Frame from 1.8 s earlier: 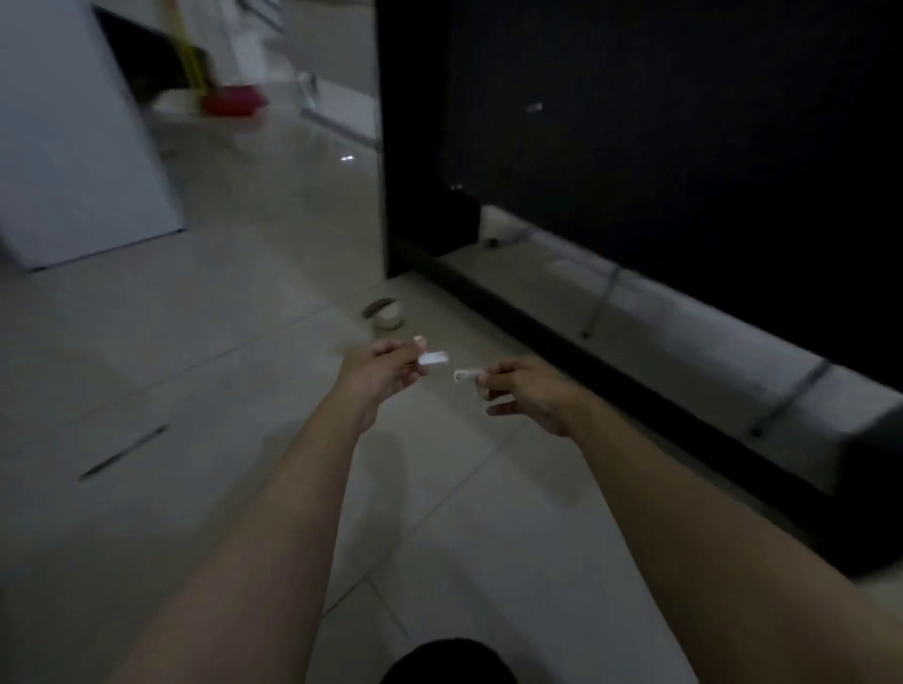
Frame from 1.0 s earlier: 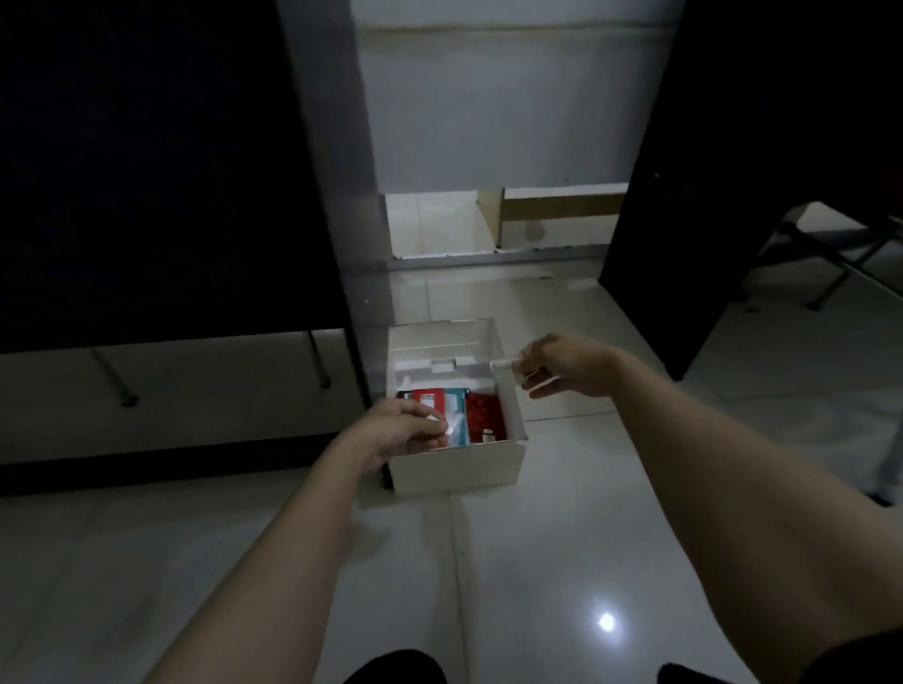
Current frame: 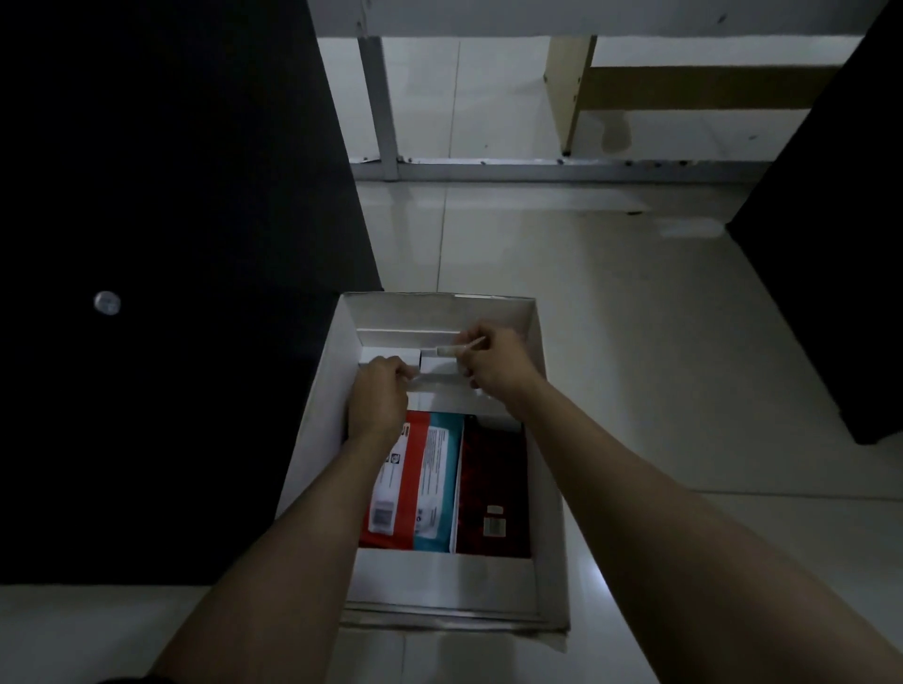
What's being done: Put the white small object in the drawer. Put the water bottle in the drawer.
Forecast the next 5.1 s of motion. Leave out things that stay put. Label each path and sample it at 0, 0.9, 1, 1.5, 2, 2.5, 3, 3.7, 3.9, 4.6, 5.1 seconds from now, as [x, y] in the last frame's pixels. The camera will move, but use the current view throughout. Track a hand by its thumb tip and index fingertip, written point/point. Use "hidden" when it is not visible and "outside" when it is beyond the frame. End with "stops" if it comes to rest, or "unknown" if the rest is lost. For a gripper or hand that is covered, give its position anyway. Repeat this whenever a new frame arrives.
small white plastic piece: [449, 350] [420, 381] [421, 382] hidden hidden hidden hidden hidden hidden hidden hidden
left hand: [400, 370]/[409, 369] [400, 389]/[394, 349] [399, 389]/[393, 350] [392, 373]/[394, 345] unknown
right hand: [462, 350]/[452, 345] [436, 373]/[434, 368] [437, 375]/[433, 368] [470, 360]/[476, 342] unknown

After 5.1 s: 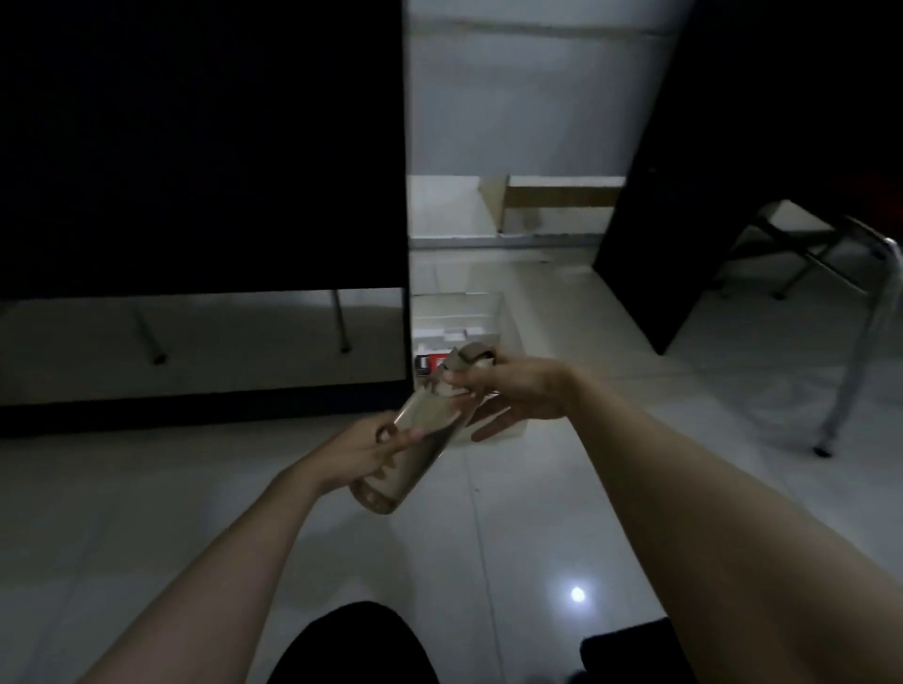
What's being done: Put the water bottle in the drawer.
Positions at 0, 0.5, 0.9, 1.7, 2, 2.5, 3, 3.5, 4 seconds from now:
translucent water bottle with beige lid: [422, 430] [543, 334] [510, 312] [489, 304] [487, 304] [493, 305] stops
left hand: [421, 429]/[413, 439] [543, 326]/[531, 342] [514, 302]/[502, 323] [480, 360]/[463, 345] [482, 364]/[465, 345] [483, 372]/[465, 349] [494, 317]/[479, 306] [348, 376]/[352, 386] outside
right hand: [443, 385]/[456, 373] [566, 272]/[549, 300] [525, 265]/[520, 281] [475, 281]/[492, 274] [476, 285]/[491, 275] [483, 290]/[499, 276] [515, 306]/[529, 291] [400, 382]/[401, 385] outside

